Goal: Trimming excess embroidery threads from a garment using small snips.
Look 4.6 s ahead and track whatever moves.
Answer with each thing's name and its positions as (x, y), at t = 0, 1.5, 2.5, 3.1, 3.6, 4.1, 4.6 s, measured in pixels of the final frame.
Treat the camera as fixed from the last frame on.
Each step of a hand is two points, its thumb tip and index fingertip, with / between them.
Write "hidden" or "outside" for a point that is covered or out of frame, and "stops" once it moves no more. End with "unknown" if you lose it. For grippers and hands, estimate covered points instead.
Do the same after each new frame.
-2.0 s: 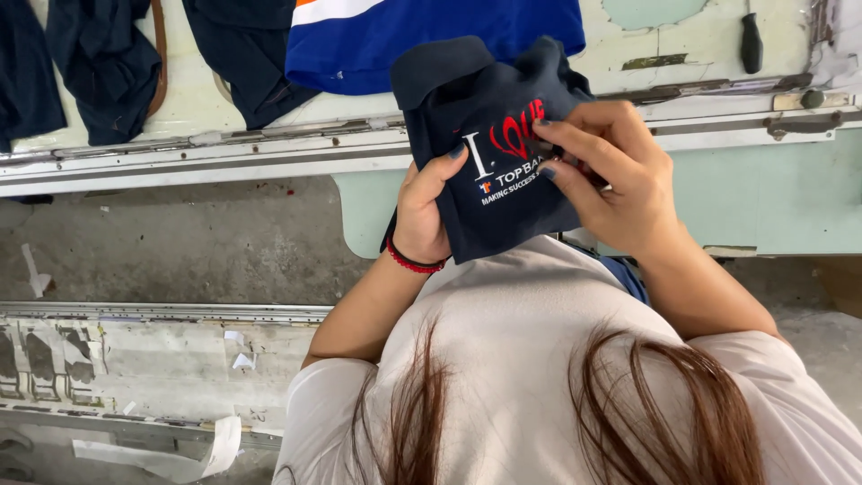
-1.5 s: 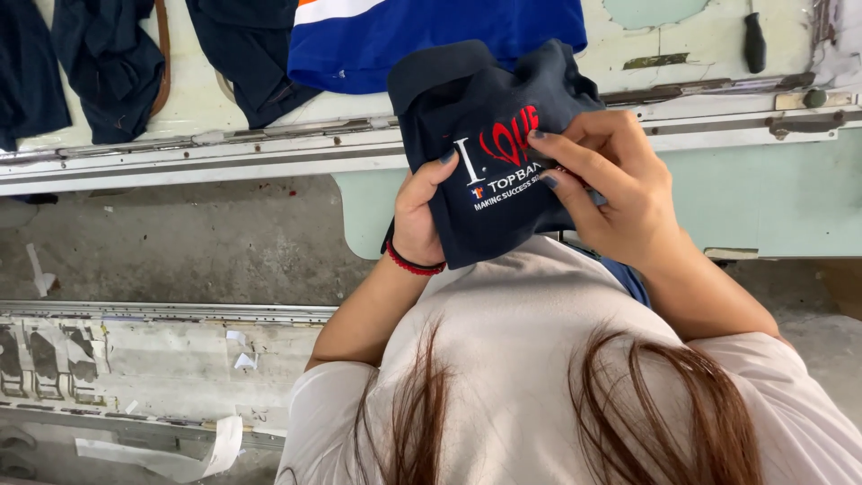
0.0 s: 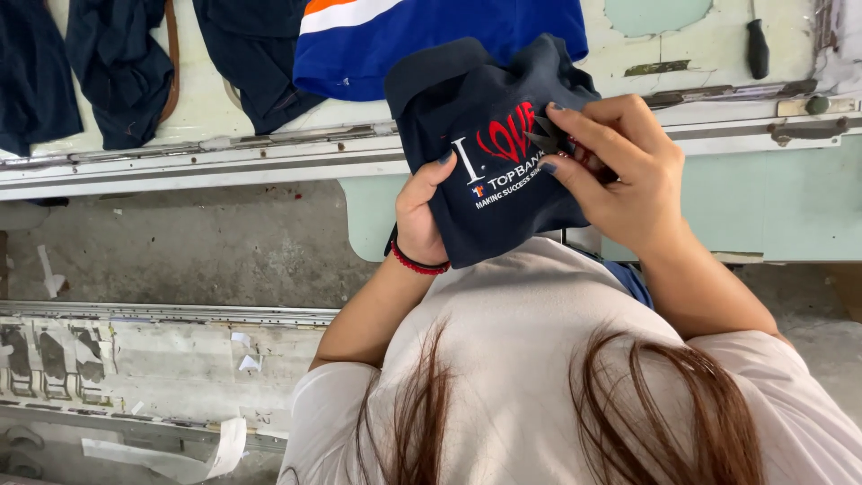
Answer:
navy garment with embroidered logo: (493, 151) (499, 144) (505, 145) (485, 112) (478, 113) (483, 129) (470, 134)
red-handled thread snips: (568, 145) (560, 151) (561, 154) (471, 184) (556, 107) (616, 69) (536, 176)
left hand: (466, 156)/(473, 119) (472, 137)/(475, 120) (479, 144)/(480, 111) (433, 96)/(461, 103) (433, 100)/(478, 82) (473, 127)/(464, 92) (472, 139)/(466, 100)
right hand: (551, 147)/(554, 111) (544, 150)/(550, 130) (548, 164)/(552, 143) (482, 179)/(472, 181) (551, 106)/(555, 80) (597, 70)/(604, 48) (526, 173)/(526, 133)

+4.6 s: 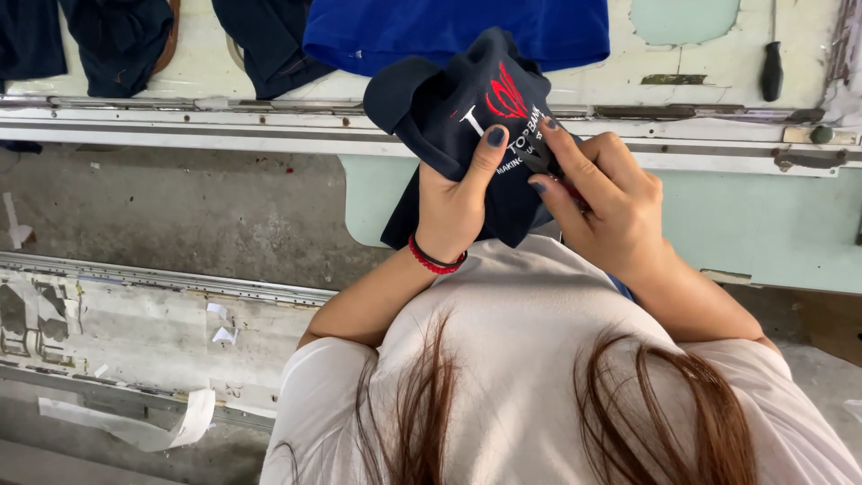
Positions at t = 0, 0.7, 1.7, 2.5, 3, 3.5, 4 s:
navy garment with embroidered logo: (496, 124) (490, 122) (494, 121) (502, 126) (508, 127) (509, 128) (515, 130)
red-handled thread snips: (555, 175) (551, 169) (554, 159) (585, 121) (589, 126) (589, 128) (567, 132)
left hand: (498, 130)/(495, 88) (499, 136)/(488, 95) (493, 128)/(484, 90) (490, 123)/(486, 86) (499, 126)/(496, 93) (500, 126)/(497, 91) (520, 137)/(520, 104)
right hand: (544, 171)/(551, 130) (545, 164)/(555, 131) (544, 159)/(536, 131) (593, 108)/(563, 94) (555, 136)/(555, 109) (555, 136)/(557, 109) (556, 137)/(566, 109)

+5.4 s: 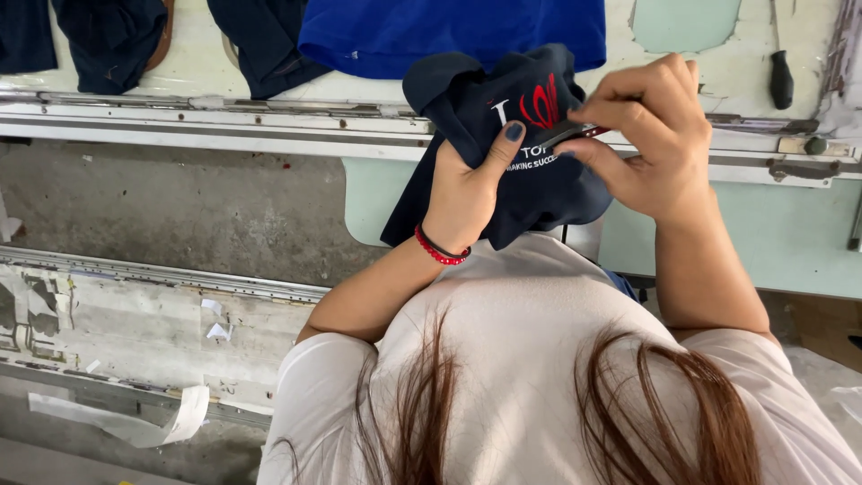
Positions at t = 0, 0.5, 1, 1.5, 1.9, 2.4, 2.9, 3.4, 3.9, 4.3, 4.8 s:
navy garment with embroidered logo: (525, 135) (524, 135) (523, 136) (507, 127) (502, 126) (502, 124) (501, 123) (504, 125) (497, 123) stops
left hand: (519, 126)/(520, 93) (515, 123)/(517, 94) (514, 126)/(515, 96) (515, 131)/(503, 89) (516, 135)/(501, 93) (519, 133)/(504, 90) (517, 134)/(502, 91) (516, 131)/(508, 93) (507, 130)/(494, 90) stops
right hand: (558, 145)/(576, 114) (560, 140)/(581, 115) (560, 139)/(586, 114) (572, 139)/(599, 95) (569, 138)/(584, 116) (568, 136)/(584, 112) (566, 129)/(578, 108) (549, 134)/(558, 105) (563, 133)/(578, 102) (561, 131)/(575, 103) (546, 136)/(548, 111)

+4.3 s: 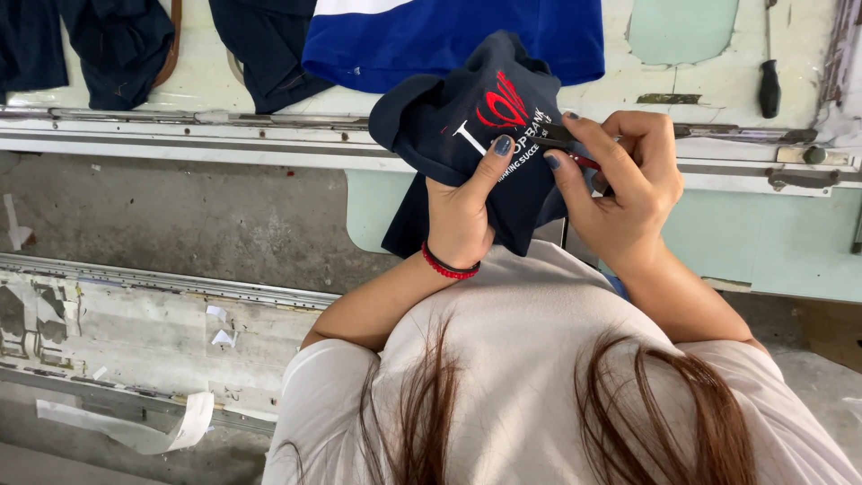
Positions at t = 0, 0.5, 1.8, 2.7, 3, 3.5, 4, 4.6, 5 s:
right hand: (559, 142)/(572, 114) (544, 146)/(546, 121) (547, 141)/(555, 122) (567, 142)/(578, 117) (572, 146)/(586, 122) (569, 141)/(585, 120) (569, 135)/(582, 120) (557, 143)/(559, 129) (554, 152)/(562, 133)

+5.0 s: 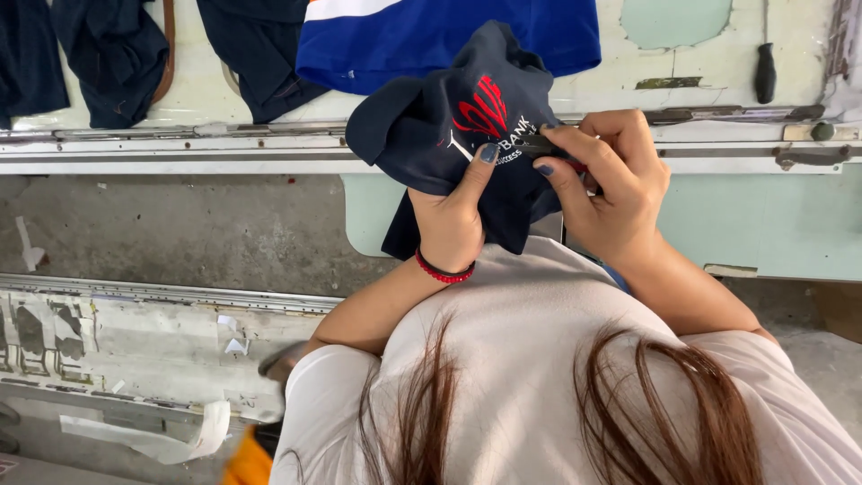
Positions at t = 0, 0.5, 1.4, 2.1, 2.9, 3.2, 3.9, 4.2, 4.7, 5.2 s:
navy garment with embroidered logo: (474, 136) (474, 138) (470, 136) (473, 139) (473, 138) (477, 141) (496, 152) (496, 154) (497, 158) (511, 167)
red-handled thread snips: (550, 150) (557, 150) (544, 147) (537, 151) (551, 144) (562, 145) (585, 126) (583, 136) (585, 146) (585, 151)
left hand: (486, 148)/(461, 108) (493, 150)/(469, 113) (488, 147)/(464, 110) (486, 148)/(465, 117) (486, 148)/(461, 110) (490, 155)/(461, 116) (490, 150)/(489, 108) (484, 156)/(485, 117) (484, 159)/(484, 124) (499, 167)/(507, 135)
right hand: (542, 150)/(550, 130) (550, 148)/(554, 125) (536, 145)/(539, 123) (537, 147)/(537, 135) (542, 138)/(546, 125) (550, 148)/(559, 118) (566, 133)/(580, 99) (561, 148)/(567, 120) (565, 148)/(570, 129) (570, 161)/(575, 128)

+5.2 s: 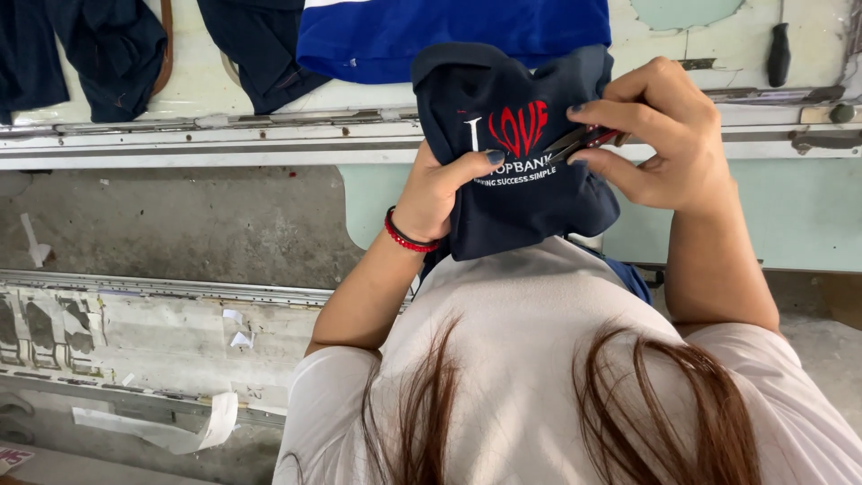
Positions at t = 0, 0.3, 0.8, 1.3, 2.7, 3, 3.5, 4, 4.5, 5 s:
navy garment with embroidered logo: (512, 156) (509, 151) (503, 146) (474, 121) (469, 131) stops
red-handled thread snips: (587, 139) (583, 133) (580, 131) (605, 102) (577, 125) (577, 125) (573, 127) (558, 133) (580, 130) (582, 129)
left hand: (500, 157)/(508, 123) (491, 154)/(497, 138) (485, 143)/(493, 107) (458, 123)/(457, 91) (467, 138)/(452, 99) (467, 138)/(452, 101) (466, 137)/(453, 100) (473, 136)/(460, 93) (465, 134)/(452, 92) (465, 139)/(448, 96)
right hand: (571, 149)/(577, 115) (577, 142)/(578, 121) (576, 138)/(575, 119) (584, 107)/(607, 76) (561, 123)/(576, 112) (563, 124)/(579, 113) (559, 120)/(564, 118) (546, 133)/(551, 109) (554, 127)/(571, 97) (556, 123)/(574, 104)

